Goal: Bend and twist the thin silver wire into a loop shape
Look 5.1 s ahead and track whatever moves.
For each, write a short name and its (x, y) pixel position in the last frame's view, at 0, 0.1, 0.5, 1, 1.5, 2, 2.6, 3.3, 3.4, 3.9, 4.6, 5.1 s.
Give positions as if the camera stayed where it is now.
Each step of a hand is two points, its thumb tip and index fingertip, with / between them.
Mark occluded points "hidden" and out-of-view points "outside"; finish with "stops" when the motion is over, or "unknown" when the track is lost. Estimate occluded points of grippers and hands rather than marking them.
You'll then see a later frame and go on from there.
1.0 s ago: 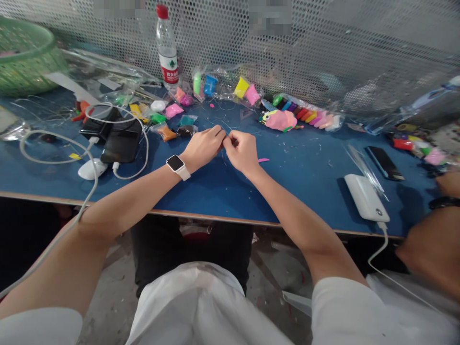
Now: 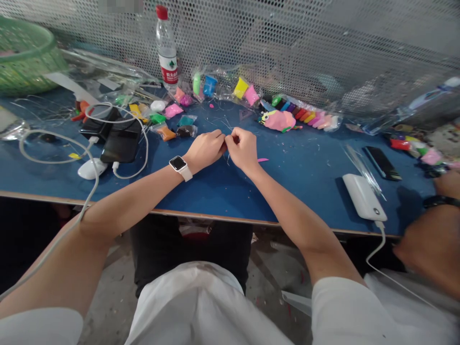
thin silver wire loop: (227, 152) (227, 152) (226, 147) (221, 144) (217, 145) (215, 144) (215, 145) (217, 142) (218, 142) (222, 141) (228, 136) (224, 140)
straight thin silver wire: (227, 126) (227, 125) (225, 125) hidden hidden hidden hidden (255, 127) (256, 126) (251, 122) (265, 118) (261, 119)
left hand: (222, 144)/(220, 145) (221, 142)/(221, 144) (220, 135)/(224, 139) (230, 128)/(229, 129) (229, 126)/(228, 132) (228, 127)/(227, 132) (226, 127)/(227, 132) (223, 128)/(224, 132) (223, 128)/(224, 132) (220, 130)/(223, 132) (222, 128)/(219, 135) (220, 128)/(208, 136)
right hand: (227, 137)/(234, 145) (226, 137)/(233, 146) (225, 132)/(229, 145) (227, 127)/(227, 131) (225, 127)/(229, 136) (224, 128)/(227, 137) (223, 127)/(227, 138) (224, 124)/(228, 136) (224, 124)/(228, 136) (219, 121)/(227, 137) (234, 116)/(236, 128) (227, 122)/(232, 133)

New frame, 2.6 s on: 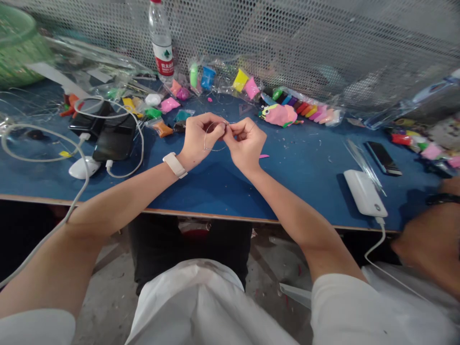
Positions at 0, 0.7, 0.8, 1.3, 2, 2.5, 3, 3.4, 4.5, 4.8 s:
thin silver wire loop: (213, 141) (216, 138) (217, 138) (221, 137) (228, 131) (224, 136) (216, 148) (215, 143) (222, 135) (221, 136)
straight thin silver wire: hidden (256, 122) (257, 121) (252, 116) (267, 111) (262, 113) (251, 111) (252, 111) (241, 111) (241, 112)
left hand: (225, 122)/(227, 127) (222, 123)/(223, 128) (222, 123)/(223, 128) (218, 125)/(222, 127) (221, 123)/(218, 131) (219, 123)/(207, 131) (222, 125)/(210, 131) (220, 125)/(207, 129) (215, 122)/(215, 125) (218, 118)/(216, 125)
right hand: (222, 122)/(227, 133) (223, 119)/(227, 132) (223, 118)/(228, 132) (218, 115)/(227, 133) (234, 110)/(236, 123) (227, 116)/(232, 128) (219, 123)/(222, 133) (221, 121)/(223, 131) (226, 123)/(227, 129) (226, 124)/(227, 129)

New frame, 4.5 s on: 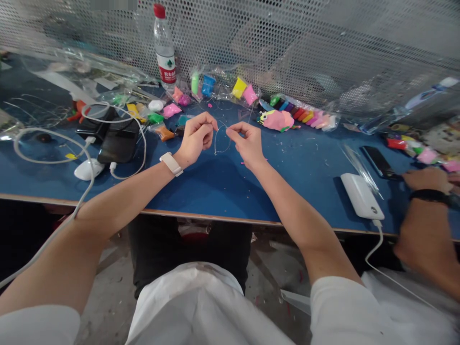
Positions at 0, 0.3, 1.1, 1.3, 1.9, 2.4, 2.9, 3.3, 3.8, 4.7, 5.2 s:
thin silver wire loop: (221, 139) (221, 140) (222, 138) (221, 138) (222, 138) (222, 142) (220, 139) (229, 144) (230, 144) (227, 145) (223, 148)
straight thin silver wire: (240, 117) (239, 118) (242, 117) (241, 116) (243, 116) (240, 127) (247, 125) (242, 124) (239, 117) (236, 117) (234, 122)
left hand: (215, 127)/(214, 130) (217, 123)/(215, 130) (225, 123)/(215, 129) (225, 122)/(223, 132) (219, 126)/(222, 132) (221, 134)/(221, 141) (220, 130)/(222, 138) (227, 129)/(224, 146) (234, 132)/(224, 133) (230, 133)/(227, 136) (225, 134)/(228, 137)
right hand: (225, 128)/(227, 133) (226, 129)/(226, 133) (225, 126)/(227, 131) (224, 126)/(225, 132) (230, 121)/(230, 131) (250, 114)/(234, 133) (230, 124)/(230, 126) (228, 128)/(230, 127) (233, 125)/(234, 125) stops

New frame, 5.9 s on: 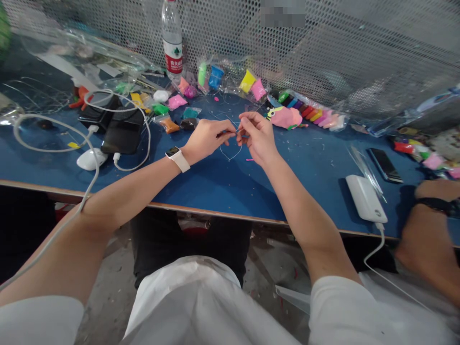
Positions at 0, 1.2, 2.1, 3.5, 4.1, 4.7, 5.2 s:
straight thin silver wire: (240, 123) (243, 115) (243, 115) (247, 116) (249, 117) (247, 114) (246, 114)
right hand: (241, 115)/(240, 118) (232, 123)/(233, 124) (232, 127)/(233, 124) (231, 129)/(237, 129) (227, 130)/(236, 131) (226, 129)/(232, 130) (226, 128)/(233, 130)

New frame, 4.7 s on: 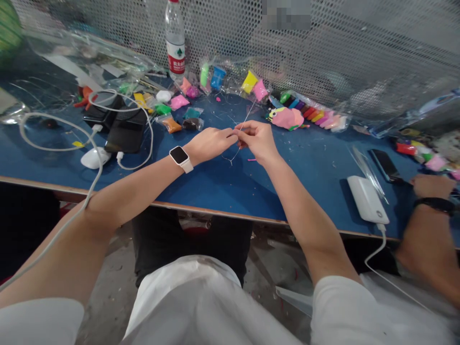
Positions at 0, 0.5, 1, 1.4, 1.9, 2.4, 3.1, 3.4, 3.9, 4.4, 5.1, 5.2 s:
thin silver wire loop: (230, 150) (232, 151) (231, 152) (229, 153) (233, 147) (236, 143) stops
straight thin silver wire: (249, 114) (248, 115) (249, 114) (244, 109) (249, 110) (245, 108) (266, 103) (264, 108) (262, 110) (257, 113) (253, 115) (253, 115)
left hand: (227, 139)/(230, 141) (230, 139)/(229, 142) (228, 140)/(229, 144) (225, 140)/(227, 143) (225, 135)/(230, 138) (227, 133)/(230, 139) (232, 130)/(234, 126) (229, 125)/(236, 128) (230, 125)/(233, 128) (230, 125)/(231, 133) stops
right hand: (228, 129)/(234, 131) (228, 128)/(235, 130) (229, 128)/(235, 131) (235, 142)/(227, 131) (233, 136)/(231, 124) (236, 132)/(232, 120) (236, 126)/(239, 124) (237, 124)/(240, 125) (239, 119)/(240, 121) (241, 121)/(240, 122) (238, 117)/(242, 124) (239, 118)/(241, 124)

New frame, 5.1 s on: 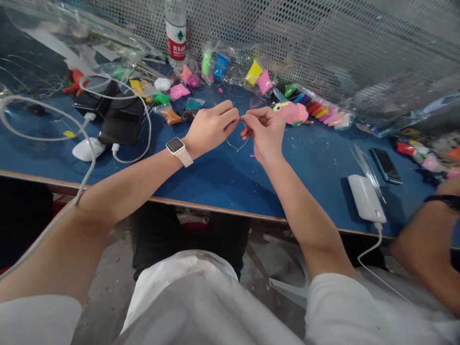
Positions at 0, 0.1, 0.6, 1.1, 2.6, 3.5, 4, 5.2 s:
straight thin silver wire: (258, 107) (258, 107) (257, 109) (257, 108) (250, 105) (251, 111) (249, 108) (248, 109)
left hand: (235, 120)/(233, 127) (235, 119)/(233, 126) (233, 119)/(233, 126) (235, 117)/(239, 122) (236, 113)/(242, 114) (241, 118)/(238, 123) (240, 123)/(236, 126) (231, 120)/(233, 125)
right hand: (242, 110)/(245, 117) (242, 110)/(244, 118) (240, 113)/(242, 119) (241, 107)/(247, 117) (244, 110)/(246, 112) (237, 119)/(242, 116) (235, 117)/(242, 117) (240, 117)/(239, 115)

